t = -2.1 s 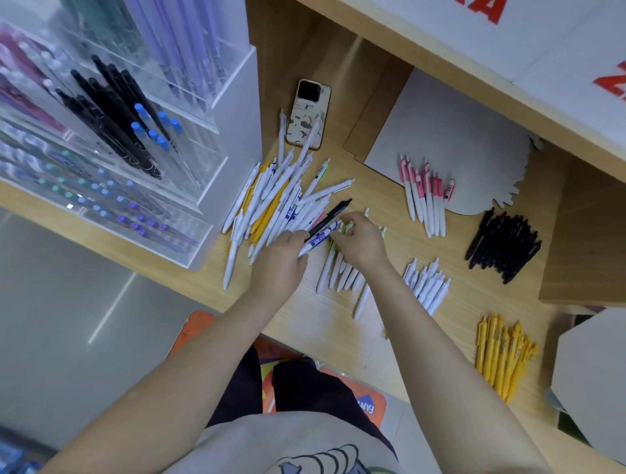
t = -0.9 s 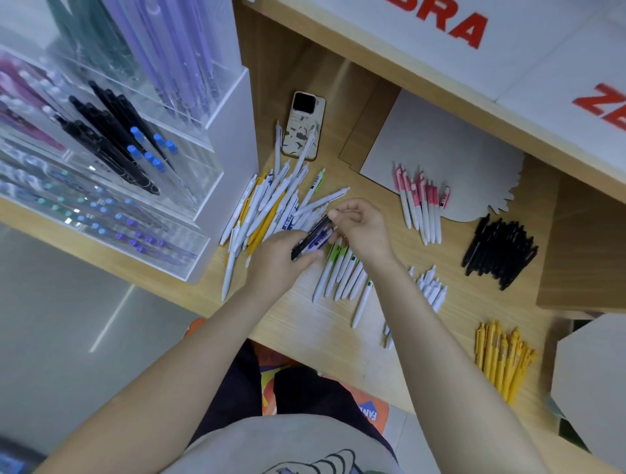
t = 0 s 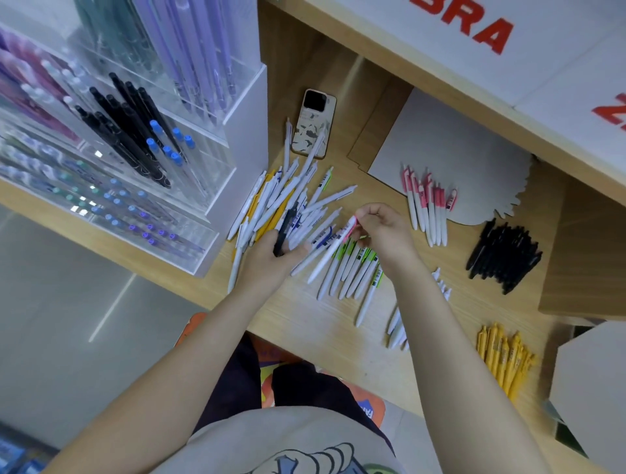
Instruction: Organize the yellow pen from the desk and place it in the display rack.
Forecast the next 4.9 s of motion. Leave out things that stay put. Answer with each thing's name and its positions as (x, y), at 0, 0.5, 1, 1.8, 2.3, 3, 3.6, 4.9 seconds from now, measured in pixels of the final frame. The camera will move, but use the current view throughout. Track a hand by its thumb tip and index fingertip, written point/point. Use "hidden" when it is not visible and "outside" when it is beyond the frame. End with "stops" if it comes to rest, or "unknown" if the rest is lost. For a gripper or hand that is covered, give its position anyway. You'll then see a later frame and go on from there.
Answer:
black pen: (285, 231) (275, 261) (273, 262) (268, 260) (268, 262) (262, 264) (262, 264) (385, 303)
white pen with pink clip: (332, 250) (283, 266) (281, 265) (278, 257) (279, 256) (273, 258) (275, 259) (390, 309)
white pen: hidden (315, 233) (323, 245) (326, 225) (285, 259) (279, 261) (279, 261) (395, 315)
white pen: hidden hidden hidden hidden (307, 225) (301, 231) (304, 234) (457, 336)
left hand: (306, 242)/(287, 255) (293, 262)/(299, 260) (292, 245)/(297, 261) (288, 246)/(297, 250) (291, 257)/(296, 252) (286, 252)/(290, 253) (286, 258)/(289, 256) (406, 317)/(401, 316)
right hand: (362, 217)/(356, 217) (321, 219)/(336, 211) (344, 207)/(348, 207) (320, 228)/(335, 218) (317, 224)/(320, 221) (312, 216)/(313, 213) (304, 221)/(310, 220) (455, 329)/(453, 338)

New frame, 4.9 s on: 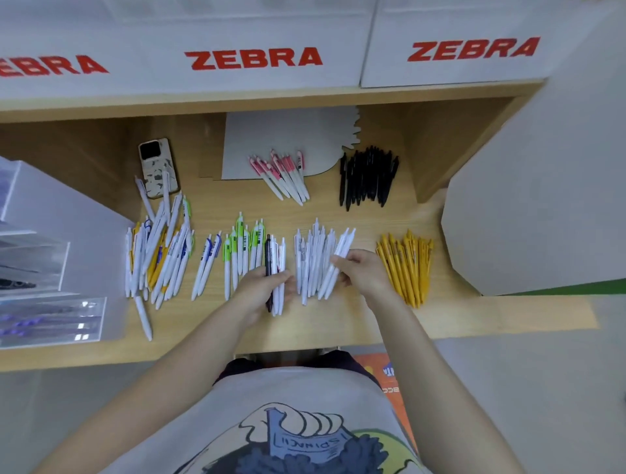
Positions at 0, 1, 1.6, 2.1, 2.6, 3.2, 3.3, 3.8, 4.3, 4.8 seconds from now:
black pen: (268, 272) (283, 261) (300, 268) (292, 266) (299, 262) (284, 266) (286, 265) (284, 266) (289, 253) (276, 231)
white pen with pink clip: (275, 274) (291, 262) (307, 269) (300, 266) (307, 264) (290, 266) (292, 265) (289, 265) (296, 252) (282, 221)
white pen: (282, 276) (296, 265) (317, 275) (332, 263) hidden hidden hidden hidden hidden hidden
white pen: hidden hidden hidden hidden (314, 265) (331, 261) (325, 262) (321, 260) hidden hidden
left hand: (289, 273)/(290, 274) (304, 262)/(301, 263) (321, 275)/(321, 275) (315, 270)/(314, 269) (316, 269)/(321, 264) (297, 266)/(300, 263) (299, 265)/(302, 262) (296, 267)/(300, 263) (299, 248)/(310, 247) (285, 222)/(298, 224)
right hand: (334, 258)/(335, 267) (337, 262)/(348, 251) (326, 264)/(326, 268) (332, 245)/(333, 254) (319, 252)/(317, 256) (325, 251)/(337, 254) (318, 252)/(331, 252) (321, 257)/(327, 259) (299, 274)/(300, 277) (308, 247)/(298, 252)

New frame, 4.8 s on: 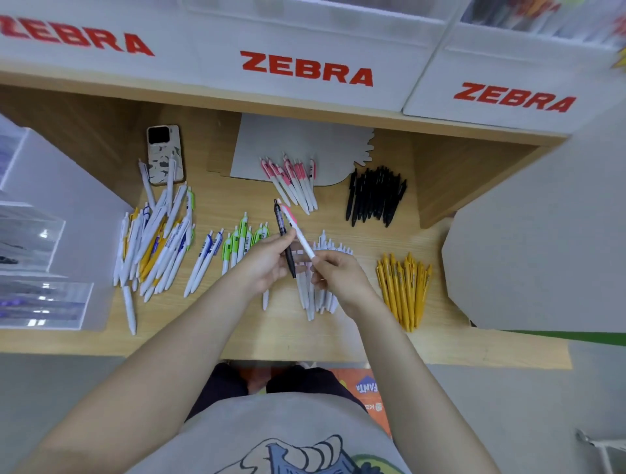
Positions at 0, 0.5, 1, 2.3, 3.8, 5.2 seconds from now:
black pen: (285, 237) (247, 241) (299, 239) (384, 198) hidden hidden
white pen with pink clip: (296, 230) (301, 184) (304, 185) hidden hidden hidden
white pen with green clip: hidden hidden hidden hidden (192, 211) (243, 249)
left hand: (295, 231)/(307, 234) (249, 235)/(253, 239) (303, 235)/(299, 235) (347, 275)/(338, 238) (168, 275)/(157, 257) (223, 262)/(217, 284)
right hand: (315, 259)/(305, 262) (308, 201)/(306, 214) (305, 250)/(305, 257) (378, 216)/(376, 229) (175, 224)/(197, 212) (252, 263)/(269, 256)

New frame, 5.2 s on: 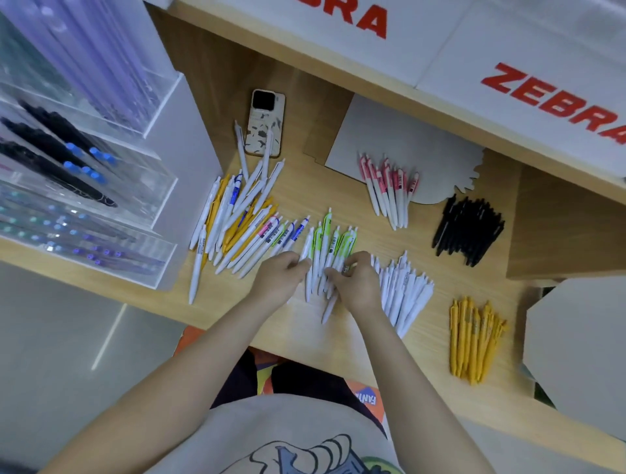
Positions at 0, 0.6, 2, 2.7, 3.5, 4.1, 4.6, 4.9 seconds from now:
white pen with green clip: (274, 246) (261, 239) (317, 257) hidden hidden hidden hidden hidden
white pen: (306, 252) (247, 274) (260, 251) (229, 252) (237, 258) (212, 257) (214, 257) (206, 275)
white pen: hidden hidden (245, 239) (249, 226) (253, 252) (221, 259) (222, 259) (215, 276)
yellow pen: (248, 237) (248, 237) (248, 237) (251, 237) (258, 264) (231, 253) (232, 253) (225, 269)
white pen: hidden (267, 187) (267, 187) (267, 187) (267, 187) (269, 187) (269, 193) (224, 265)
left hand: (305, 259)/(294, 280) (252, 265)/(258, 273) (267, 256)/(271, 263) (235, 261)/(238, 263) (249, 250)/(254, 256) (230, 249)/(240, 249) (231, 246)/(240, 248) (231, 269)/(236, 268)
right hand: (329, 266)/(347, 263) (278, 234)/(294, 228) (321, 225)/(321, 222) (258, 208)/(265, 224) (253, 228)/(261, 243) (260, 197)/(264, 182) (268, 202)/(271, 198) (242, 258)/(239, 259)

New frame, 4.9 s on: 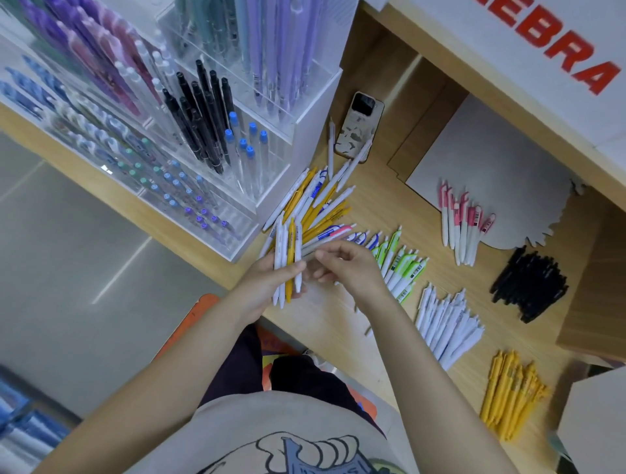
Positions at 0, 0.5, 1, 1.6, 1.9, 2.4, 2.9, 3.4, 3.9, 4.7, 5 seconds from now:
white pen: (278, 261) (226, 299) (221, 305) (264, 266) (272, 255) (271, 250) (271, 250) (270, 253) (263, 259) (320, 285) (304, 280)
white pen: (284, 264) (234, 301) (230, 306) (270, 267) (278, 258) hidden hidden hidden hidden hidden hidden
yellow pen: (291, 259) (240, 296) (238, 301) (277, 263) (284, 254) (280, 249) (280, 249) (279, 252) (275, 256) (348, 287) (320, 280)
white pen: (298, 256) (246, 291) (243, 298) (282, 260) (288, 248) (287, 245) (287, 245) (285, 248) (281, 253) hidden hidden
white pen: hidden (262, 248) (251, 248) (285, 281) (297, 256) (294, 250) (293, 250) (293, 253) (289, 258) hidden hidden
white pen: hidden (329, 208) (329, 208) (329, 208) (332, 204) (328, 186) (322, 195) (317, 181) (321, 177) (363, 282) (327, 287)
white pen: hidden hidden hidden (352, 162) (352, 162) (352, 162) (354, 165) (365, 183) stops
left hand: (303, 262)/(306, 262) (251, 302)/(254, 295) (248, 301)/(252, 295) (291, 265)/(296, 258) (297, 257)/(300, 250) (295, 248)/(296, 236) (295, 249)/(297, 236) (293, 252)/(295, 240) (292, 258)/(295, 249) (359, 294)/(363, 282) (336, 287)/(335, 280)
right hand: (317, 255)/(315, 255) (262, 260)/(257, 271) (254, 244)/(252, 257) (322, 247)/(317, 253) (327, 199)/(342, 197) (327, 187)/(348, 192) (301, 187)/(324, 203) (302, 197)/(314, 207) (306, 194)/(321, 209) (345, 270)/(366, 287) (343, 254)/(346, 259)

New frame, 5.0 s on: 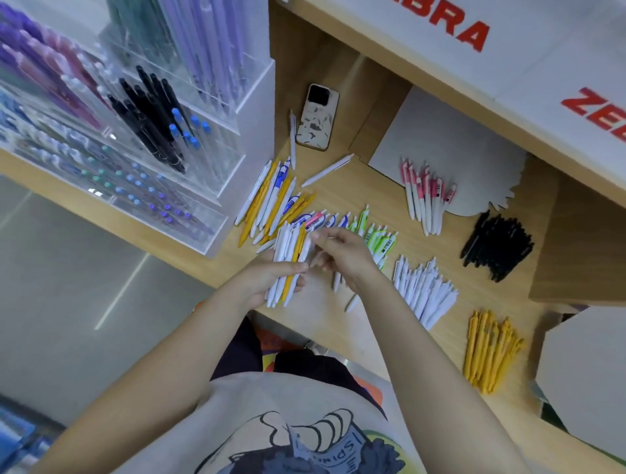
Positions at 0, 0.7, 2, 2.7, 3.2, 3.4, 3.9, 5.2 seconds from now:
white pen: (277, 264) (235, 261) (246, 245) (250, 243) (255, 253) (263, 250) (338, 266) (402, 304)
yellow pen: (293, 263) (249, 256) (263, 236) (264, 231) (272, 242) (283, 241) (361, 259) (423, 308)
white pen: (298, 268) (252, 254) hidden hidden hidden hidden hidden hidden
white pen: (292, 139) (292, 139) (296, 142) (282, 235) (290, 244) (300, 242) (373, 264) hidden
white pen: (328, 170) (328, 170) hidden (326, 166) (330, 164) (331, 185) (388, 270) (434, 322)
left hand: (307, 267)/(307, 261) (263, 254)/(262, 256) (281, 233)/(284, 238) (284, 228)/(291, 230) (292, 243)/(297, 238) (303, 243)/(307, 238) (393, 274)/(373, 274) (431, 330)/(423, 323)
right hand: (310, 235)/(315, 240) (268, 212)/(276, 226) (293, 152)/(300, 167) (306, 175)/(309, 174) (328, 178)/(333, 171) (329, 204)/(328, 196) (382, 292)/(384, 278) (449, 324)/(446, 325)

